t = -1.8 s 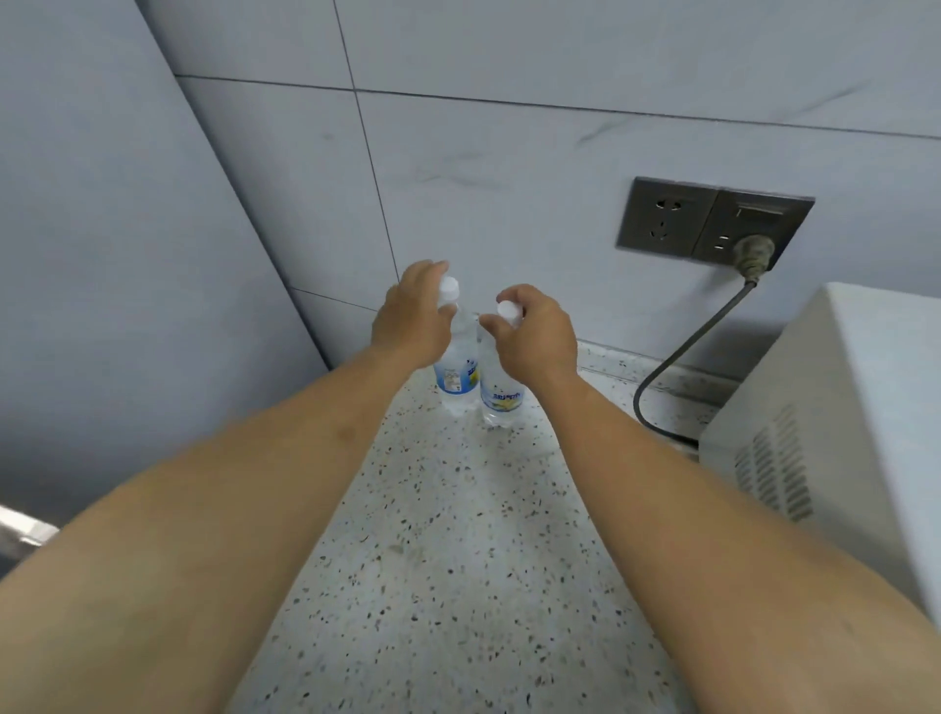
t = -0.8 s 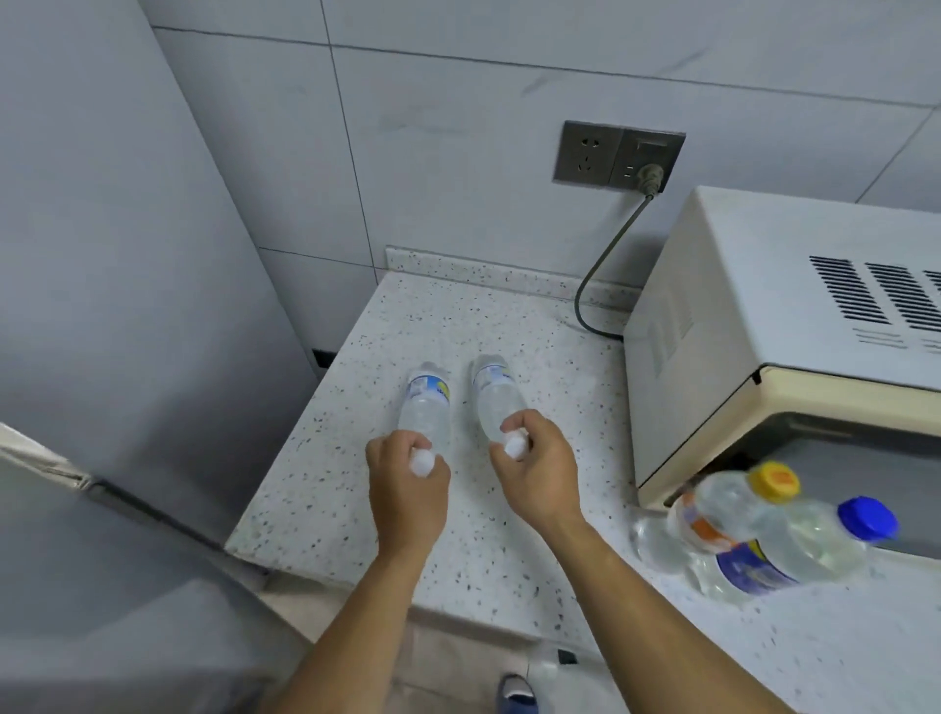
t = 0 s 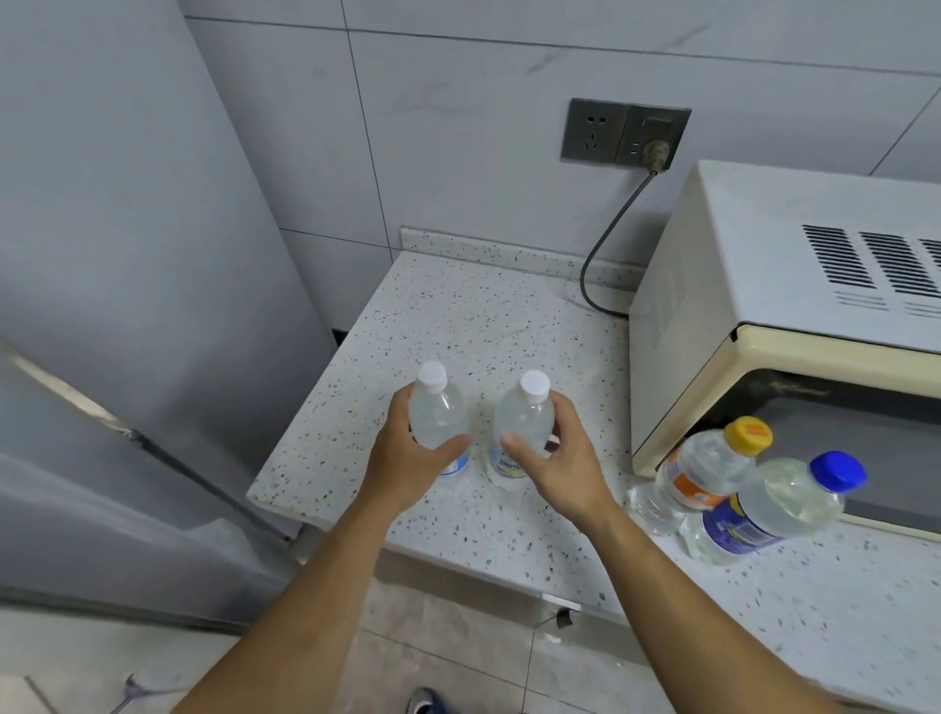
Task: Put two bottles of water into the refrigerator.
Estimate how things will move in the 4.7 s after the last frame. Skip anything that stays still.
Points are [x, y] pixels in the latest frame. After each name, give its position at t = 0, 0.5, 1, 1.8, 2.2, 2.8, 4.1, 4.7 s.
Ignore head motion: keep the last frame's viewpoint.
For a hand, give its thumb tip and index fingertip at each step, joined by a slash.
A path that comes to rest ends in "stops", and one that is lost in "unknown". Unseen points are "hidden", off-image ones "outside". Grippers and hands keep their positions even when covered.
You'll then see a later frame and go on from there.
clear water bottle with white cap and blue label: [440, 423] [413, 479] outside outside outside outside outside outside
clear water bottle with white cap and blue label: [520, 427] [524, 450] [429, 629] outside outside outside outside outside
left hand: [471, 438]/[432, 387] [436, 480]/[415, 465] outside outside outside outside outside outside
right hand: [500, 434]/[525, 391] [497, 484]/[518, 440] [428, 672]/[402, 653] outside outside outside outside outside

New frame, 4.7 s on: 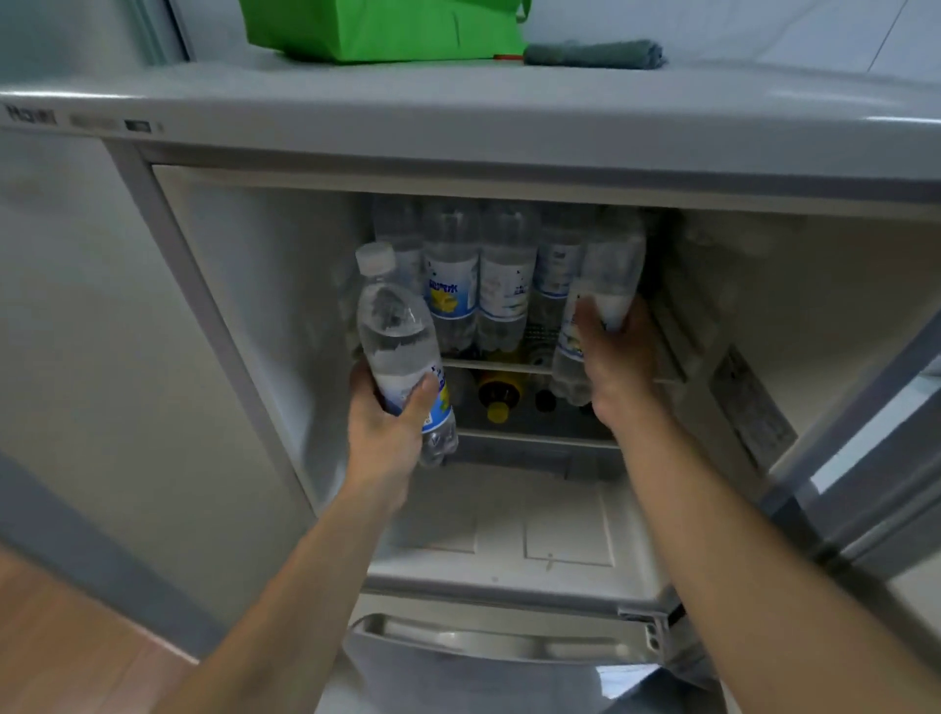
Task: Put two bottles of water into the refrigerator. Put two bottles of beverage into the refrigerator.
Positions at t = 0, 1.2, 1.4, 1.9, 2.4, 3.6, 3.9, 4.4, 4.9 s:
clear water bottle with white cap and blue label: [407, 358] [441, 271] [448, 270] [447, 281] [452, 278] [453, 283] [453, 283] hidden hidden
clear water bottle with white cap and blue label: [598, 305] [528, 274] [528, 271] [526, 281] [530, 277] [527, 289] [527, 289] hidden hidden
left hand: [433, 378]/[397, 354] [464, 273]/[432, 242] [477, 269]/[438, 248] [470, 324]/[430, 286] [473, 319]/[432, 285] [463, 381]/[436, 346] [506, 503]/[502, 473] outside outside
right hand: [581, 301]/[598, 286] [503, 276]/[549, 247] [508, 274]/[546, 245] [489, 305]/[537, 277] [492, 306]/[540, 278] [524, 367]/[548, 348] [580, 541]/[593, 526] outside outside

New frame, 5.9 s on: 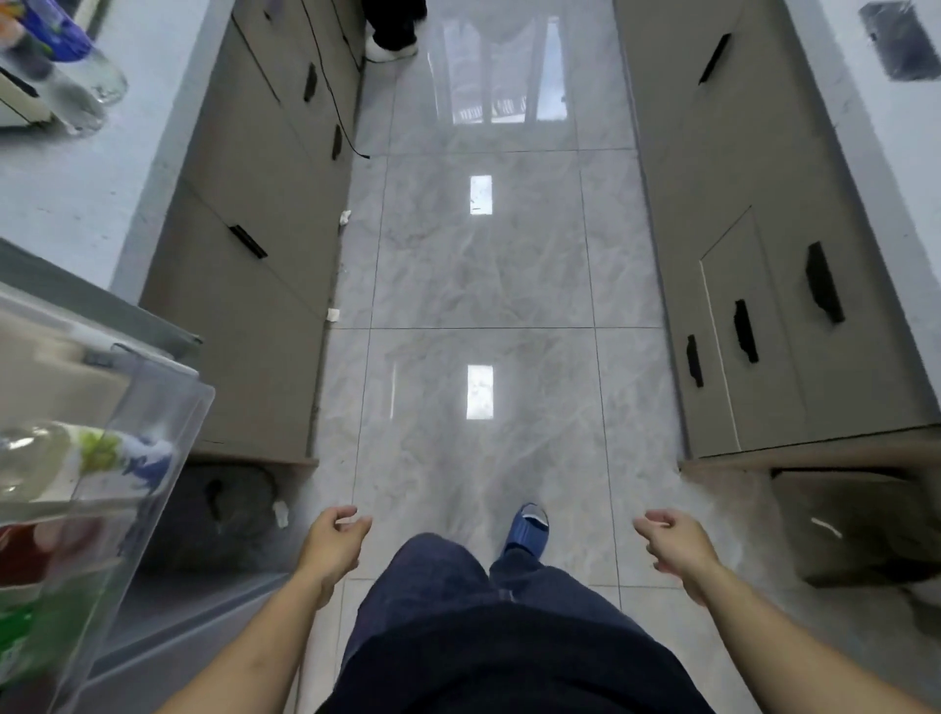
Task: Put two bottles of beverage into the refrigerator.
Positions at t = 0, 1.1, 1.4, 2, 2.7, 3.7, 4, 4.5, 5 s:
Fanta bottle with yellow cap and orange label: [41, 77] [41, 77] [41, 77] [13, 70] [60, 145] [318, 278] [395, 362] [530, 627] outside
Pepsi bottle with blue cap and blue label: [66, 41] [66, 41] [66, 41] [38, 24] [119, 51] [259, 240] [311, 325] [397, 543] outside
left hand: [365, 519]/[356, 513] [274, 283]/[273, 283] [187, 185]/[173, 192] outside [27, 60]/[2, 85] [271, 230]/[285, 254] [354, 321]/[360, 366] [533, 647]/[511, 682] outside
right hand: [635, 520]/[646, 516] [446, 199]/[460, 203] [310, 123]/[319, 128] [21, 11]/outside [93, 36]/[79, 17] [193, 181]/[233, 234] [253, 276]/[294, 329] [367, 563]/[396, 585] outside

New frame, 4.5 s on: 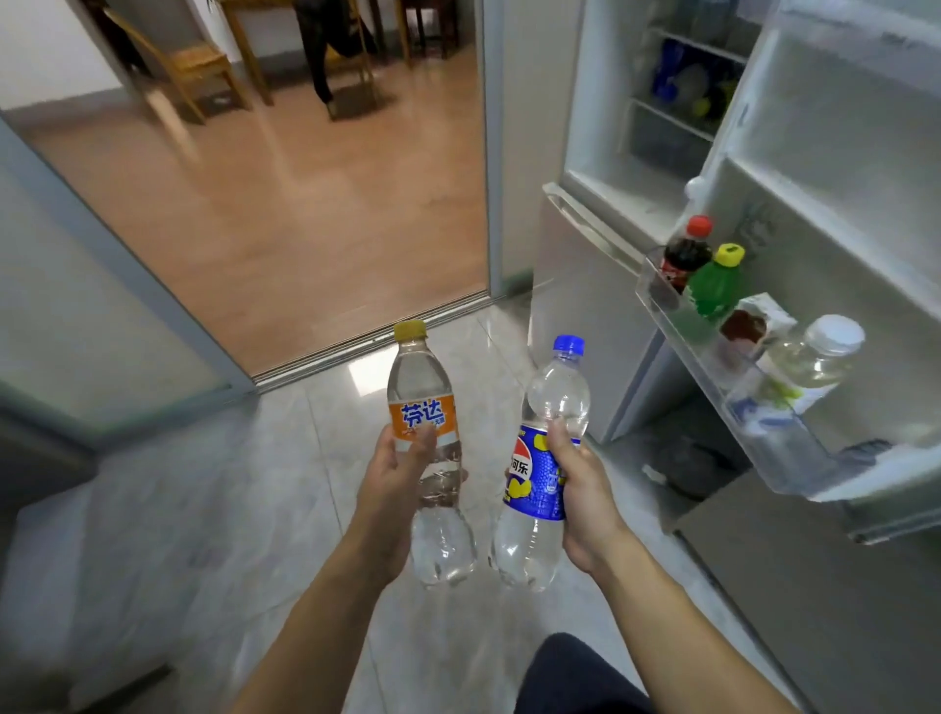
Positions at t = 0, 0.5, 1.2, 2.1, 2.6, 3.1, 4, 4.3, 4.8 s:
Fanta bottle with yellow cap and orange label: [429, 450] [410, 283] [446, 170] [679, 21] outside outside outside stops
Pepsi bottle with blue cap and blue label: [541, 462] [485, 298] [497, 187] [725, 51] outside outside outside outside outside
left hand: [429, 425]/[432, 416] [417, 259]/[413, 268] [450, 150]/[460, 163] [680, 33]/[687, 16] outside outside [764, 14]/outside [760, 25]/outside [718, 48]/[724, 11]
right hand: [548, 424]/[524, 432] [481, 271]/[475, 286] [495, 162]/[507, 183] [706, 57]/[728, 43] outside outside [821, 2]/outside outside [778, 25]/[819, 13]

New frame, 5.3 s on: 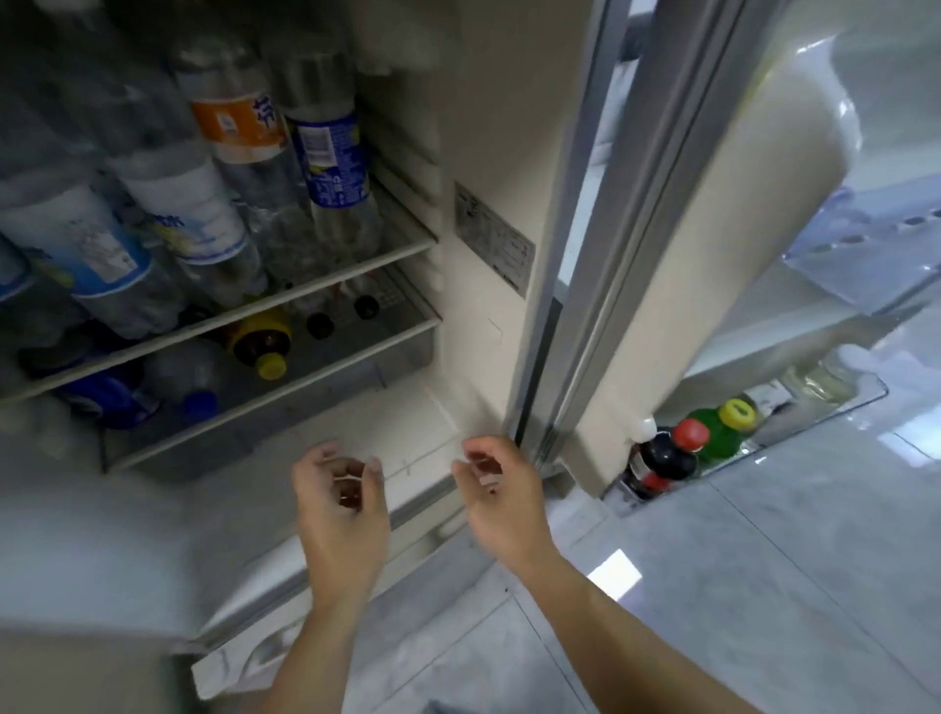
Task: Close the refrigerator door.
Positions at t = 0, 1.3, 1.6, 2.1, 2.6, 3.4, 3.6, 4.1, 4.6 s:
silver upper refrigerator door: [779, 250] [779, 250] [735, 241] [896, 300] outside [494, 551] [382, 507] [340, 377] [332, 342]
left hand: [373, 466]/[341, 447] [846, 472]/[862, 454] outside outside outside unknown
right hand: [457, 465]/[459, 449] outside outside/[910, 195] outside outside outside outside [327, 711]/[286, 548] [357, 591]/[303, 425]

